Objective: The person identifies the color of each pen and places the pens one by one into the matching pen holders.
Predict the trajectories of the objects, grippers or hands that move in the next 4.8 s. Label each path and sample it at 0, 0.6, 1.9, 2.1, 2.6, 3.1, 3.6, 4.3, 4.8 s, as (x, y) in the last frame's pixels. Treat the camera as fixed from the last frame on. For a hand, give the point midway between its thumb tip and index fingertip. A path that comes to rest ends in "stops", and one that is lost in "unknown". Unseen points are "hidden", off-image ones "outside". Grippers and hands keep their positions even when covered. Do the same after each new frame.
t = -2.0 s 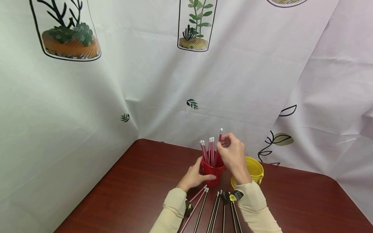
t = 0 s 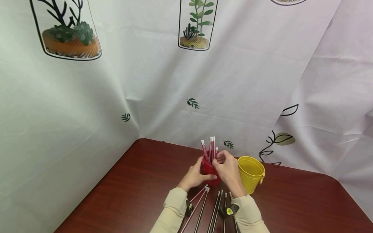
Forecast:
red pencil with white eraser: (194, 211) (194, 211) (192, 212) (192, 212) (194, 212) (198, 210) (199, 209) (201, 204) (202, 200)
right hand: (213, 160) (214, 166) (200, 198) (200, 198) (201, 198) (201, 198) (199, 200) (199, 194) (201, 185)

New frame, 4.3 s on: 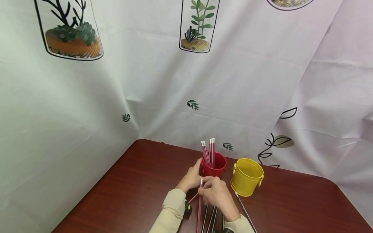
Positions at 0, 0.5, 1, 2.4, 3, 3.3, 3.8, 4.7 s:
red pencil with white eraser: (200, 206) (202, 202) (204, 196) (209, 184) (214, 171) (214, 162) (217, 149) (218, 145)
right hand: (198, 195) (201, 186) (204, 180) (207, 172) (215, 158) (215, 151) (216, 138) (217, 135)

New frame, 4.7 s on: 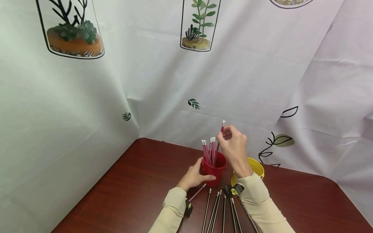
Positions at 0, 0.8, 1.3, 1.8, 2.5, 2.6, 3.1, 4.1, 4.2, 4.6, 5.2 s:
red pencil with white eraser: (219, 144) (216, 157) (212, 161) (210, 160) hidden hidden hidden hidden hidden hidden hidden
red pencil with white eraser: (195, 195) (195, 195) (195, 195) (195, 195) (195, 195) (195, 195) (192, 197) (190, 208) (193, 207) (197, 205) (200, 200)
right hand: (218, 134) (214, 151) (211, 157) (209, 159) (211, 169) (208, 173) (195, 197) (200, 208) (202, 208) (205, 206) (207, 203)

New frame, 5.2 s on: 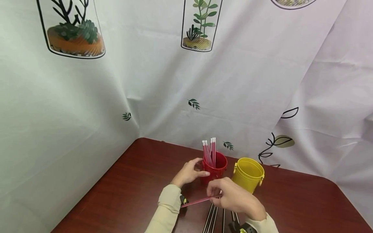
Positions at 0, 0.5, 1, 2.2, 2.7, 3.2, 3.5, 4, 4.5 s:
red pencil with white eraser: (200, 201) (203, 193) (200, 184) (207, 174) (217, 153) (219, 144) (219, 144) (217, 149) (215, 157)
right hand: (208, 204) (205, 187) (200, 180) (205, 168) (215, 146) (217, 136) (217, 136) (215, 140) (212, 148)

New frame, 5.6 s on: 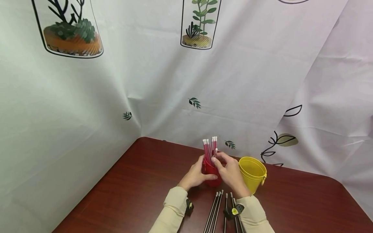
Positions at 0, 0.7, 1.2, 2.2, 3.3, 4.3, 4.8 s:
left hand: (211, 166) (210, 167) (210, 166) (203, 186) (213, 201) (217, 201) (219, 196)
right hand: (210, 159) (227, 159) (255, 160) (256, 168) stops

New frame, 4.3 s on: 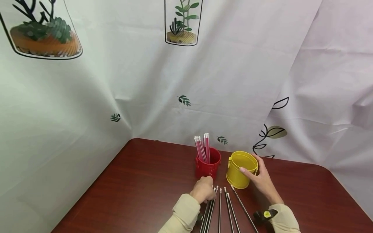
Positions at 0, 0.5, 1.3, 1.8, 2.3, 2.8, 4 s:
black pencil with white eraser: (206, 209) (207, 203) (211, 194) (214, 186) (216, 180) (221, 173) (244, 143)
left hand: (211, 198) (212, 193) (215, 178) (217, 170) (217, 165) (223, 159) (247, 131)

